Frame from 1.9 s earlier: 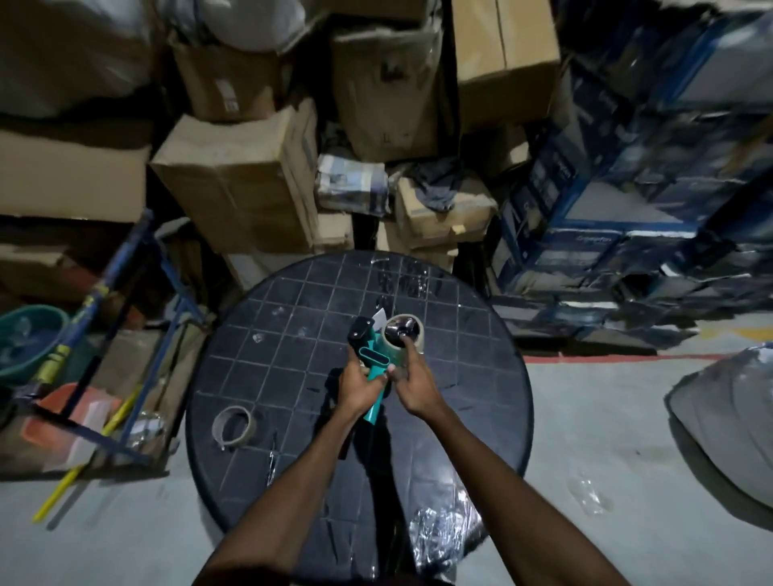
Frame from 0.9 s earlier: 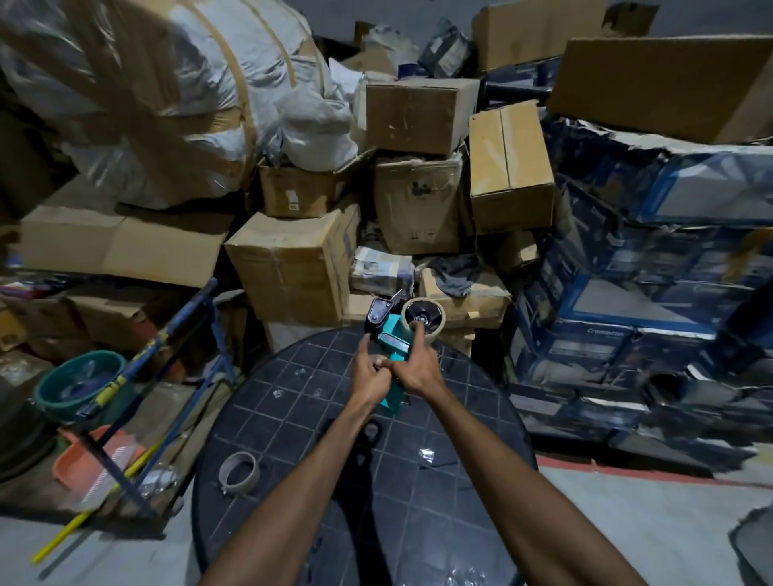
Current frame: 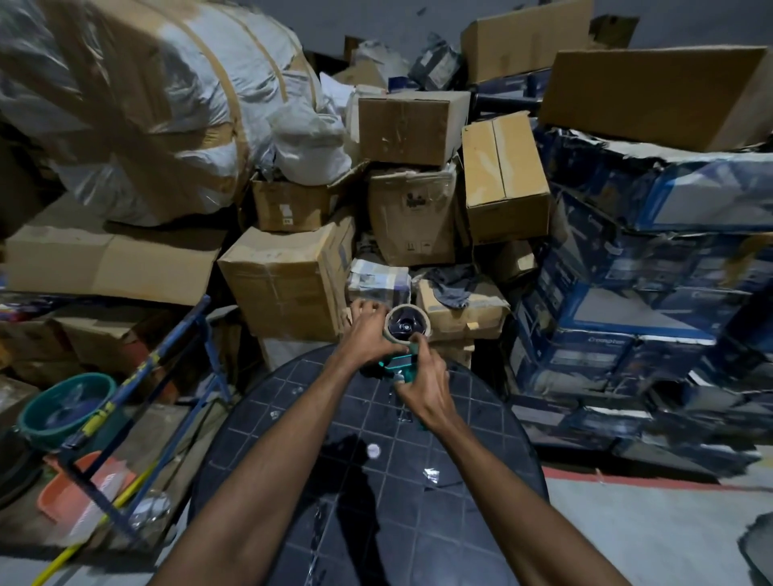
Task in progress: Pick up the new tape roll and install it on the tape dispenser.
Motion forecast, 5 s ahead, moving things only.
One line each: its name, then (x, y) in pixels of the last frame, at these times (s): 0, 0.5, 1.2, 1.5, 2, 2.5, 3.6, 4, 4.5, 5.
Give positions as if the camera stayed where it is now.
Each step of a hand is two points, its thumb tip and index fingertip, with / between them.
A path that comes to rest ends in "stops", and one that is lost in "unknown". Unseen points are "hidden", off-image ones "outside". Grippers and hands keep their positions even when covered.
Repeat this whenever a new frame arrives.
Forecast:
teal tape dispenser with tape roll: (405, 350) (407, 358) (392, 388) (388, 426) (379, 479) (386, 504) (407, 533) (405, 532) (401, 523) (404, 505)
left hand: (412, 347)/(387, 313) (414, 355)/(389, 318) (402, 389)/(371, 361) (389, 424)/(379, 388) (375, 478)/(367, 455) (385, 501)/(371, 471) (416, 527)/(386, 506) (411, 525)/(389, 509) (390, 517)/(386, 505) (397, 492)/(381, 497)
right hand: (399, 382)/(410, 335) (408, 384)/(416, 333) (389, 413)/(415, 346) (388, 442)/(397, 405) (386, 493)/(382, 458) (395, 525)/(391, 500) (415, 554)/(410, 535) (413, 556)/(406, 535) (405, 544)/(405, 530) (394, 534)/(418, 472)

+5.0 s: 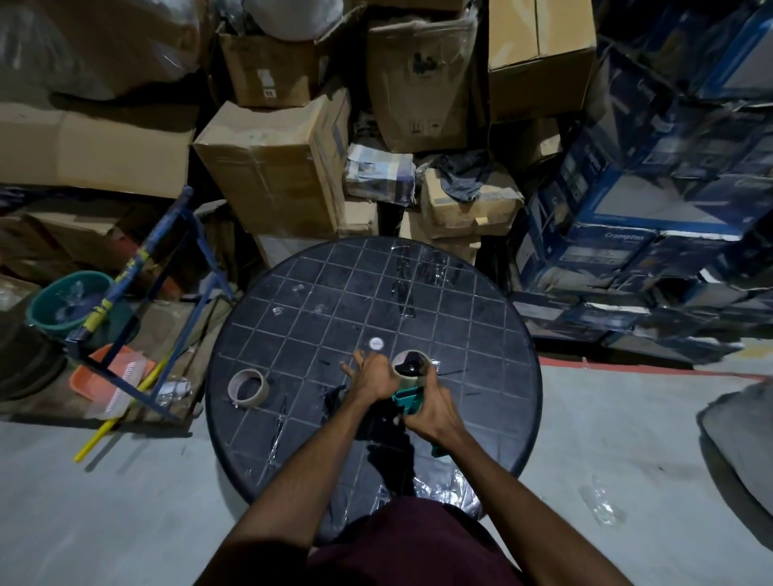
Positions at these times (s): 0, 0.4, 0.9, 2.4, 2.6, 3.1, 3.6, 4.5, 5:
teal tape dispenser with tape roll: (408, 391) (411, 378) (411, 368) (409, 355) (407, 357) (406, 375) (408, 389) (414, 383) (422, 381)
left hand: (401, 381)/(386, 384) (391, 374)/(394, 376) (389, 369)/(394, 367) (392, 354)/(397, 345) (387, 359)/(397, 352) (394, 378)/(389, 376) (393, 395)/(391, 399) (383, 386)/(381, 385) (386, 389)/(380, 391)
right hand: (399, 416)/(422, 364) (408, 407)/(423, 376) (415, 401)/(425, 365) (414, 383)/(423, 347) (409, 387)/(420, 355) (409, 397)/(427, 362) (408, 407)/(431, 374) (411, 397)/(440, 378) (416, 394)/(444, 383)

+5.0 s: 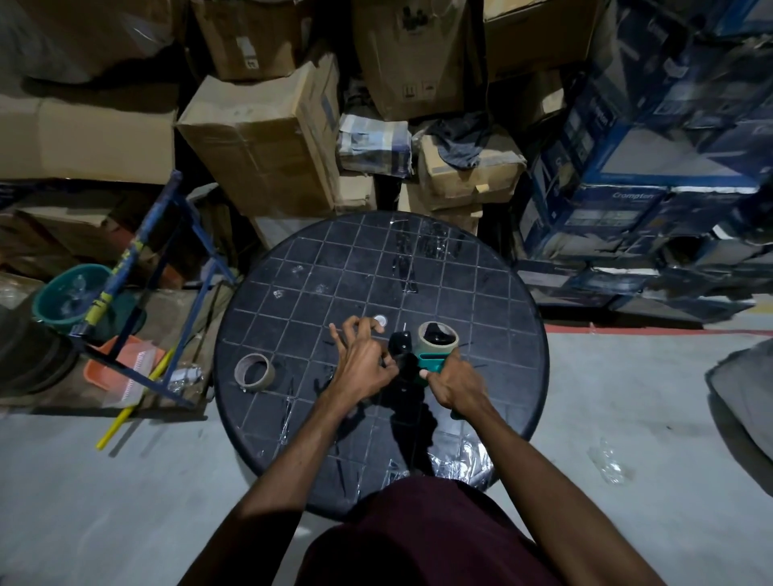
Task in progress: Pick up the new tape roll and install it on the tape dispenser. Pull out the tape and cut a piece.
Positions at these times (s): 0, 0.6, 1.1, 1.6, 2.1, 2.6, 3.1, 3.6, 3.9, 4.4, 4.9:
teal tape dispenser with tape roll: (426, 358) (424, 363) (417, 362) (415, 363) (408, 341) (394, 326) (360, 321) (352, 318) (344, 326) (339, 315) (368, 326)
left hand: (390, 367)/(384, 370) (383, 374)/(371, 368) (369, 330)/(362, 330) (378, 333)/(381, 336) (417, 359)/(416, 379) (406, 351)/(405, 362) (387, 358)/(384, 347) (365, 351)/(366, 351) (355, 364)/(359, 355) (346, 360)/(346, 354) (357, 378)/(361, 373)
right hand: (420, 371)/(448, 358) (419, 374)/(427, 371) (417, 364)/(424, 356) (427, 360)/(425, 359) (419, 344)/(419, 345) (412, 344)/(407, 334) (423, 333)/(416, 331) (415, 329)/(409, 329) (417, 331)/(412, 333) (407, 346)/(401, 350) (403, 353)/(394, 365)

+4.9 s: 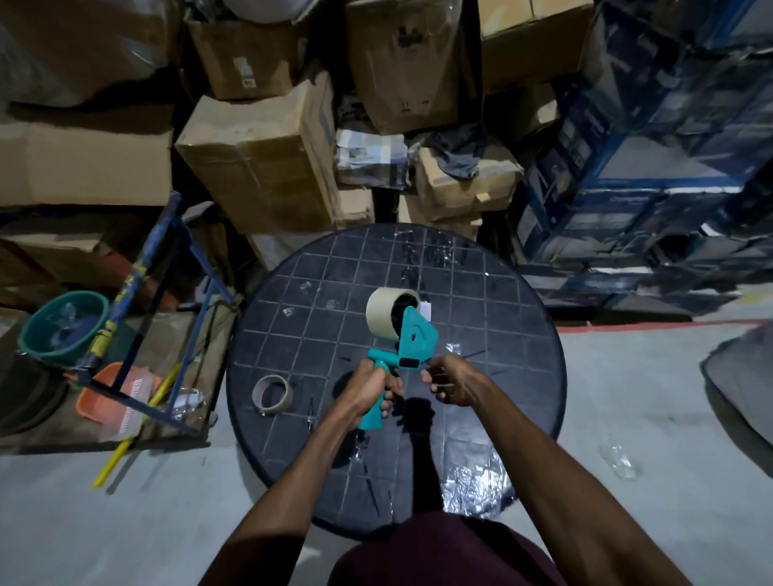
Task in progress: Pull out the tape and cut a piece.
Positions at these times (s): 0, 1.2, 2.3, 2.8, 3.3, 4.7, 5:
teal tape dispenser with tape roll: (400, 340) (485, 483) (503, 529) (538, 523) (508, 543) (470, 432) (468, 404)
left hand: (393, 394)/(397, 387) (497, 536)/(498, 531) outside/(507, 580) (529, 568)/(515, 562) outside (484, 467)/(471, 472) (481, 455)/(461, 436)
right hand: (430, 364)/(423, 376) (515, 455)/(507, 460) (524, 474)/(498, 456) (523, 471)/(505, 458) (525, 471)/(500, 460) (508, 424)/(483, 389) (506, 398)/(492, 354)

